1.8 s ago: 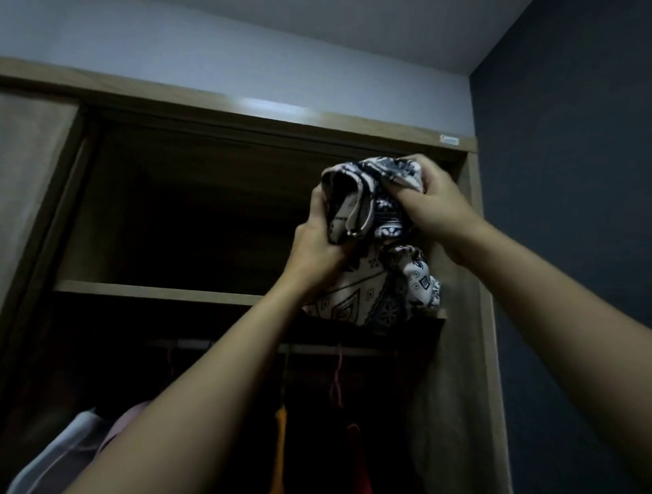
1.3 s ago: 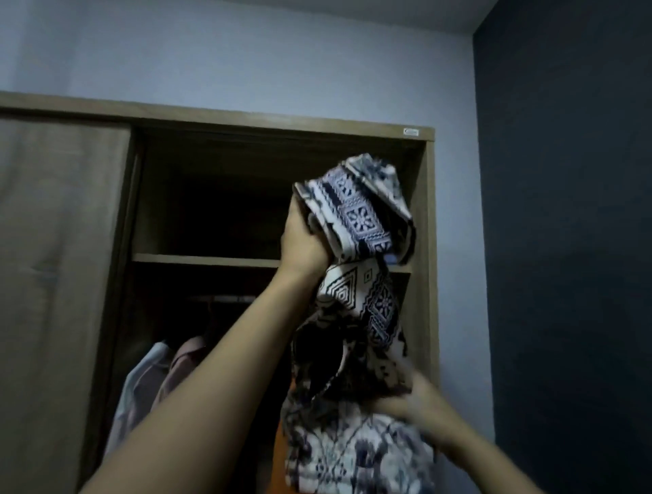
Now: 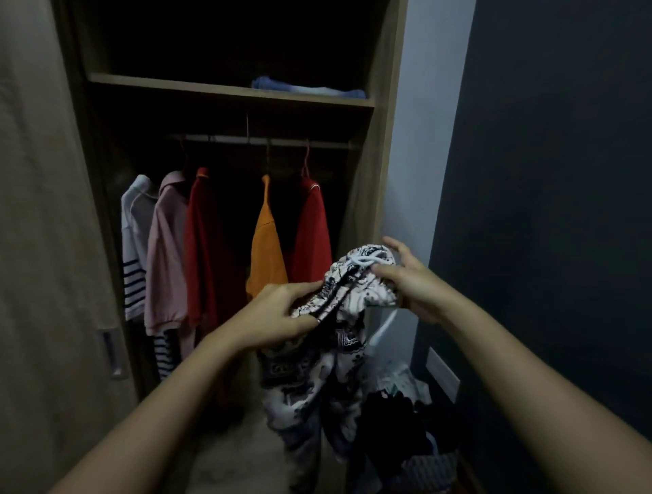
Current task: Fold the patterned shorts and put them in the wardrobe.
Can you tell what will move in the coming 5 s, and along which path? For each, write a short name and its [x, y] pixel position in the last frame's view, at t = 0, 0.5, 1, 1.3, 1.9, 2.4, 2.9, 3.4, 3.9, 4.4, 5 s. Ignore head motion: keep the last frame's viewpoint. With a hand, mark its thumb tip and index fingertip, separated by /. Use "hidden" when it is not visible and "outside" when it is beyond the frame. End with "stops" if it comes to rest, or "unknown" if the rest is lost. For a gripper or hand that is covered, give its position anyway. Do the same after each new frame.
black and white patterned shorts: [328, 351] [339, 364] [322, 370] [322, 375] [345, 367] [317, 369] [320, 373] [282, 328] [289, 347] [317, 350] [321, 363]
left hand: [323, 321]/[328, 275] [247, 271]/[255, 267] [261, 281]/[265, 285] [300, 264]/[308, 277] [338, 266]/[350, 266] [284, 270]/[303, 246] [338, 273]/[325, 254] [244, 202]/[225, 205] [158, 296]/[175, 285] [263, 318]/[266, 310] [321, 346]/[317, 316]
right hand: [367, 276]/[375, 243] [406, 287]/[387, 250] [415, 297]/[403, 287] [376, 283]/[371, 284] [356, 272]/[360, 265] [338, 286]/[338, 270] [337, 275]/[341, 260] [361, 376]/[363, 377] [391, 301]/[392, 323] [350, 308]/[348, 327] [338, 303]/[327, 305]

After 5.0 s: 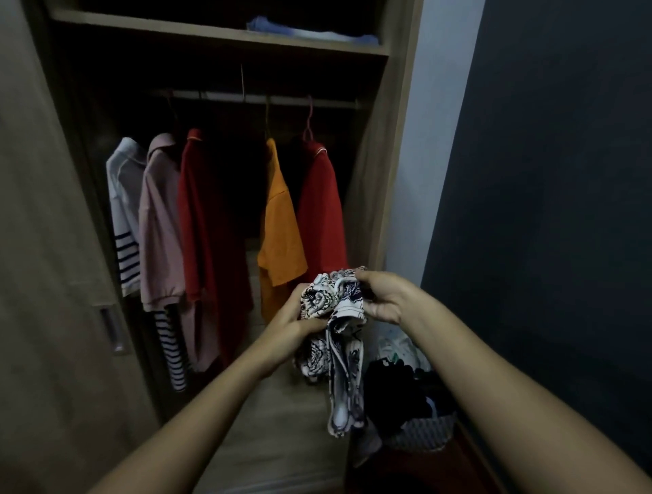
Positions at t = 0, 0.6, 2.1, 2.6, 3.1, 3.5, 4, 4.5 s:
black and white patterned shorts: [334, 341] [329, 329] [388, 331] [368, 373] [377, 363] [359, 371] [338, 402] [350, 364]
left hand: [336, 325]/[329, 292] [319, 283]/[313, 265] [338, 301]/[326, 257] [339, 311]/[324, 312] [334, 329]/[328, 300] [316, 304]/[315, 296] [359, 280]/[360, 299] [279, 278]/[324, 295]
right hand: [350, 278]/[340, 280] [363, 294]/[374, 283] [415, 229]/[416, 239] [425, 310]/[407, 280] [425, 278]/[431, 273] [407, 300]/[407, 305] [357, 333]/[353, 312] [354, 285]/[349, 284]

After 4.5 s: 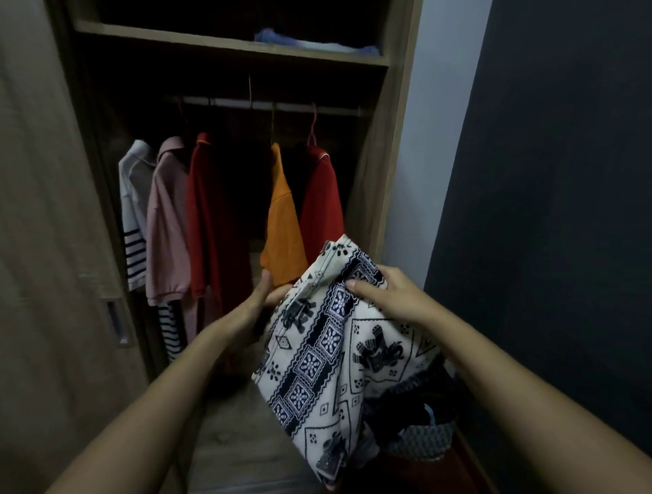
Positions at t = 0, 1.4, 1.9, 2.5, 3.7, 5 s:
black and white patterned shorts: [338, 356] [332, 240] [286, 185] [280, 58] [307, 52] [317, 24]
left hand: [272, 271]/[317, 292] [271, 188]/[275, 186] [247, 144]/[251, 143] outside [280, 79]/[284, 37] [286, 27]/[293, 16]
right hand: [345, 282]/[340, 281] [376, 188]/[381, 195] [307, 117]/[308, 139] outside/[325, 28] [339, 83]/[318, 33] [355, 48]/[341, 22]

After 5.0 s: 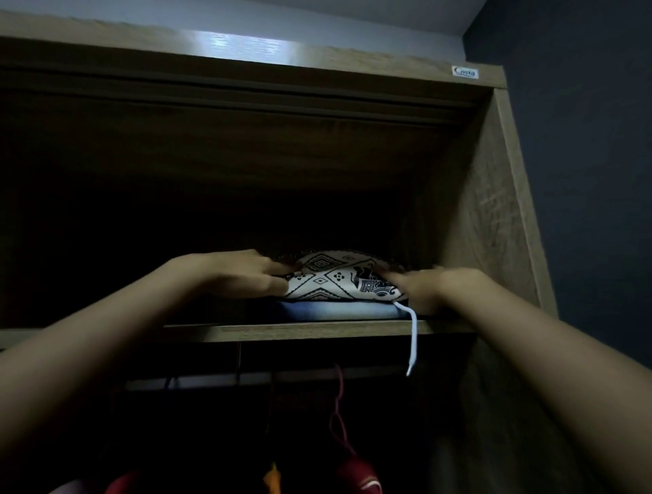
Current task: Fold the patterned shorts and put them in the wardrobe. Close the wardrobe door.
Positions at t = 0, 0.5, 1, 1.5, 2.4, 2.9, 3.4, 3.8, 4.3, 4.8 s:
black and white patterned shorts: [341, 277] [350, 279] [330, 278] [336, 280] [324, 338] hidden hidden hidden hidden hidden
left hand: [294, 287]/[303, 268] [323, 290]/[316, 265] [305, 286]/[317, 261] [307, 296]/[294, 271] outside outside outside outside outside outside
right hand: [400, 298]/[371, 266] [384, 309]/[366, 289] [353, 300]/[331, 302] [376, 275]/[375, 262] outside unknown

